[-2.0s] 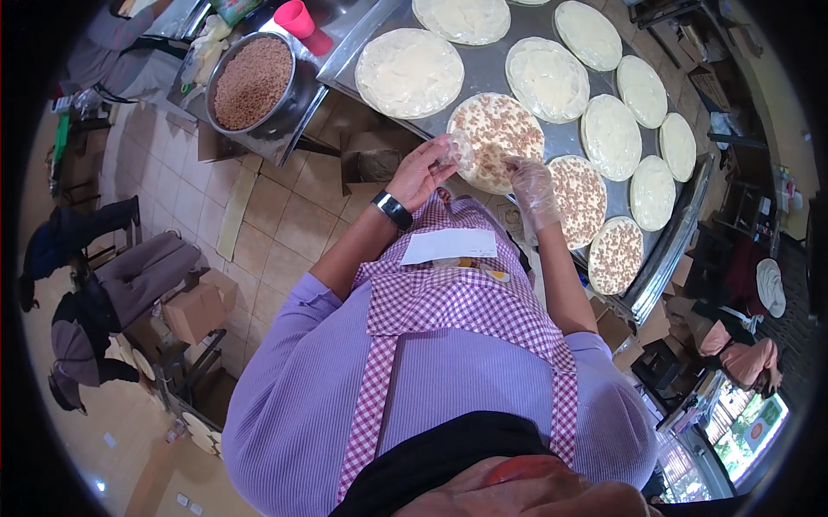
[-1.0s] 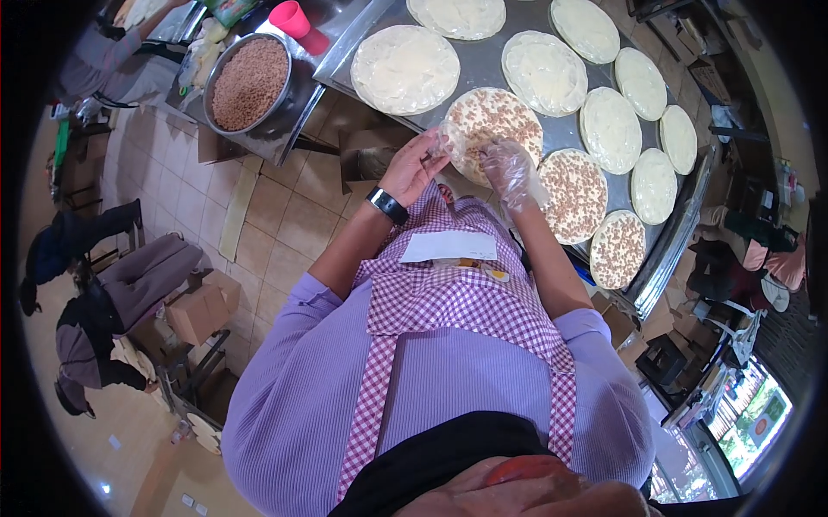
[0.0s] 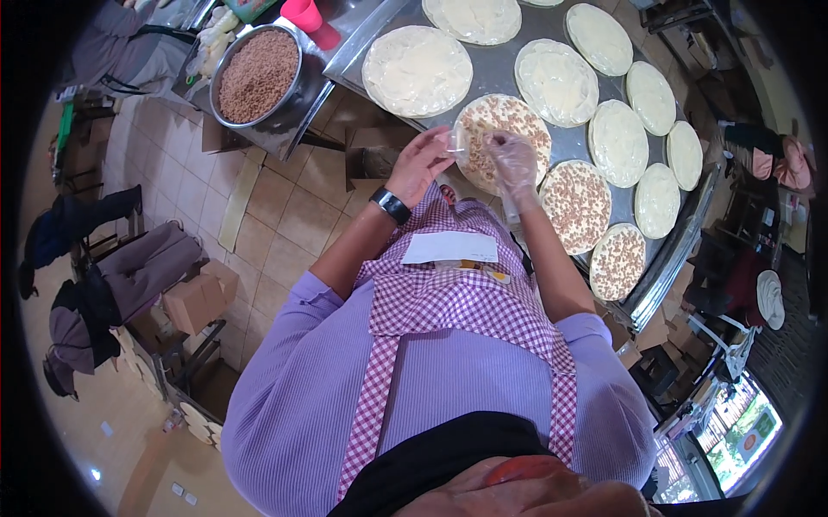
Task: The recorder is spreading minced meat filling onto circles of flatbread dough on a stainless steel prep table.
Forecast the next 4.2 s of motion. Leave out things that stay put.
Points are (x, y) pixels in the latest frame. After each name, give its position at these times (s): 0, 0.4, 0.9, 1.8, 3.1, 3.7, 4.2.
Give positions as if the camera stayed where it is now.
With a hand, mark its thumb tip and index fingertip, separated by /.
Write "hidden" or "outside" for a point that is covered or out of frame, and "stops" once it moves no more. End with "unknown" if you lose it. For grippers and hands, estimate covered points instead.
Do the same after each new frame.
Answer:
small clear plastic cup: (454, 143) (513, 161) (519, 160) (460, 141) (439, 143) (449, 189) (447, 195)
left hand: (440, 141)/(446, 130) (509, 176)/(525, 145) (510, 173)/(533, 148) (459, 148)/(457, 126) (438, 146)/(441, 131) (432, 177)/(456, 177) (432, 181)/(459, 182)
right hand: (488, 141)/(485, 140) (517, 154)/(503, 145) (516, 164)/(501, 149) (524, 173)/(518, 159) (500, 191)/(500, 190) (510, 189)/(509, 178) (503, 200)/(499, 185)

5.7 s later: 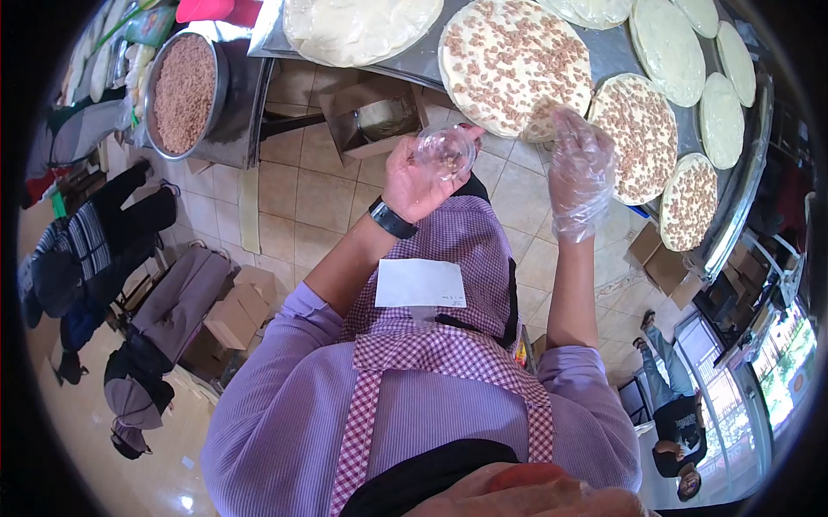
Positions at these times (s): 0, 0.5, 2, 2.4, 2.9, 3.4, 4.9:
small clear plastic cup: (445, 154) (444, 152) (442, 156) (444, 157) (443, 157) (442, 159) (434, 139)
left hand: (413, 131)/(462, 130) (412, 131)/(462, 130) (412, 134)/(460, 136) (412, 136)/(460, 136) (419, 139)/(459, 139) (413, 137)/(459, 138) (396, 120)/(453, 112)
right hand: (567, 145)/(557, 118) (584, 115)/(573, 85) (604, 77)/(592, 56) (608, 92)/(594, 71) (615, 111)/(607, 89) (604, 108)/(607, 104) (599, 115)/(607, 106)

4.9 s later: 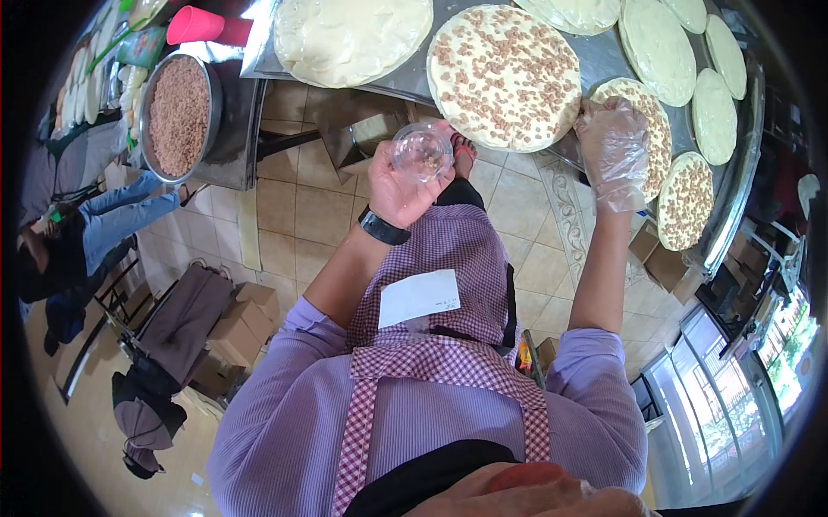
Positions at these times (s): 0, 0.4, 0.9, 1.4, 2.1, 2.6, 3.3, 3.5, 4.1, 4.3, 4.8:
small clear plastic cup: (422, 153) (417, 146) (424, 150) (429, 159) (437, 167) (431, 164) (443, 141) (475, 124) (526, 92) (527, 90) (533, 84)
left hand: (382, 137)/(440, 124) (387, 130)/(440, 115) (389, 130)/(440, 120) (397, 135)/(445, 125) (408, 146)/(452, 133) (403, 145)/(446, 131) (408, 132)/(444, 121) (433, 118)/(463, 96) (521, 109)/(515, 58) (520, 106)/(520, 54) (523, 113)/(527, 54)
right hand: (589, 119)/(597, 109) (585, 119)/(587, 104) (564, 158)/(566, 139) (575, 141)/(578, 128) (561, 83)/(563, 73) (557, 70)/(560, 71) (553, 98)/(554, 85) (534, 125)/(517, 103) (528, 104)/(523, 87) (529, 100)/(524, 84) (526, 105)/(526, 73)

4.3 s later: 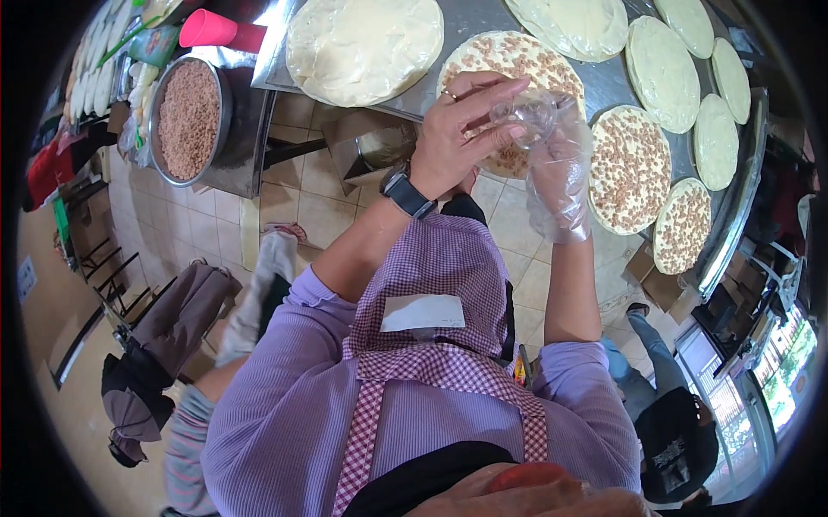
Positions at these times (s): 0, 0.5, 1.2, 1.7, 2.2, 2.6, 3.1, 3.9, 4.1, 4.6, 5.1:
small clear plastic cup: (525, 120) (531, 115) (521, 114) (517, 110) (497, 100) (448, 97) (426, 149) (423, 153) (431, 155) (427, 156) (423, 154)
left hand: (517, 135)/(521, 84) (519, 143)/(526, 86) (509, 138)/(525, 102) (496, 135)/(520, 111) (484, 124)/(498, 95) (448, 124)/(443, 81) (430, 169)/(422, 130) (426, 172)/(419, 135) (435, 173)/(428, 136) (429, 171)/(420, 135) (425, 173)/(418, 136)
right hand: (528, 128)/(523, 112) (523, 133)/(527, 100) (551, 137)/(543, 114) (547, 145)/(557, 108) (546, 142)/(548, 132) (548, 132)/(554, 129) (477, 17)/(482, 14) (529, 120)/(542, 116) (536, 114)/(549, 111) (476, 99)/(489, 91) (484, 52)/(498, 50)

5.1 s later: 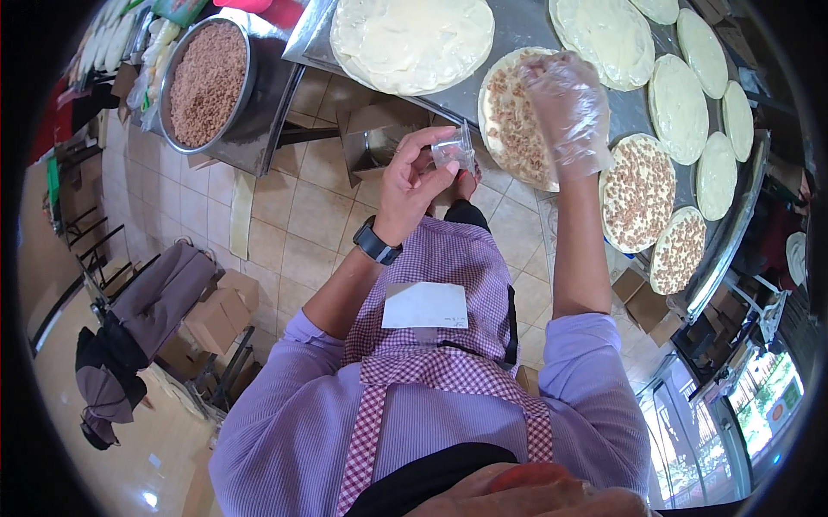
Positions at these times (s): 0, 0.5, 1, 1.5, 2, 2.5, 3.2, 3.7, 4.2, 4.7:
small clear plastic cup: (453, 151) (443, 151) (456, 150) (486, 130) (351, 174) (175, 277) (177, 167) (207, 91) (195, 78) (201, 77)
left hand: (453, 170)/(450, 133) (439, 163)/(434, 129) (448, 162)/(447, 128) (466, 131)/(474, 102) (330, 197)/(340, 140) (179, 293)/(174, 263) (186, 179)/(177, 156) (211, 107)/(202, 77) (199, 98)/(199, 62) (206, 95)/(206, 60)
right hand: (524, 63)/(536, 63) (640, 107)/(636, 98) (587, 153)/(596, 154) (600, 138)/(599, 127) (542, 137)/(542, 114) (233, 163)/(230, 117) (221, 104)/(234, 83) (177, 74)/(188, 70) (228, 70)/(250, 49) (232, 81)/(245, 78)

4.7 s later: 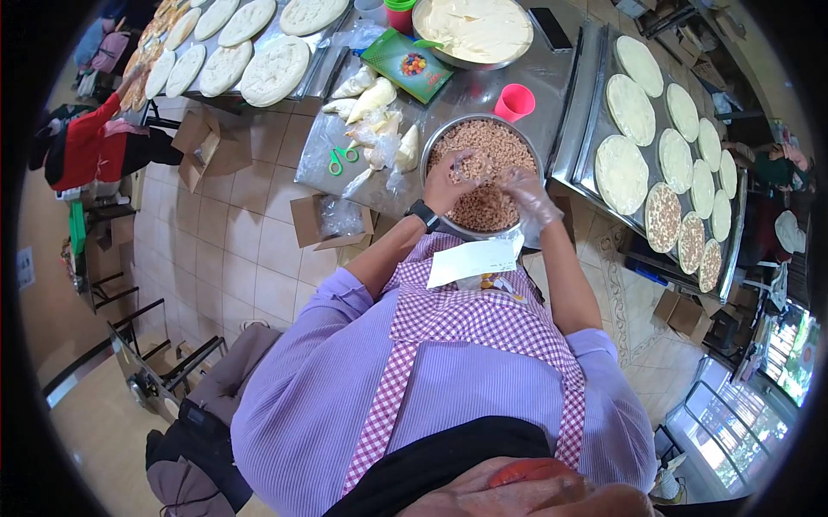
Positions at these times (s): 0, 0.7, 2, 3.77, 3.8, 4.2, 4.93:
small clear plastic cup: (466, 168) (476, 170) (484, 169) (450, 172) (449, 172) (505, 188) (601, 178)
left hand: (478, 186)/(470, 154) (486, 188)/(471, 157) (479, 188)/(479, 147) (461, 179)/(459, 144) (461, 180)/(459, 144) (512, 206)/(507, 167) (600, 194)/(606, 163)
right hand: (496, 181)/(500, 181) (502, 173)/(510, 148) (500, 170)/(494, 160) (446, 197)/(466, 163) (446, 199)/(466, 164) (534, 199)/(536, 177) (621, 183)/(617, 176)

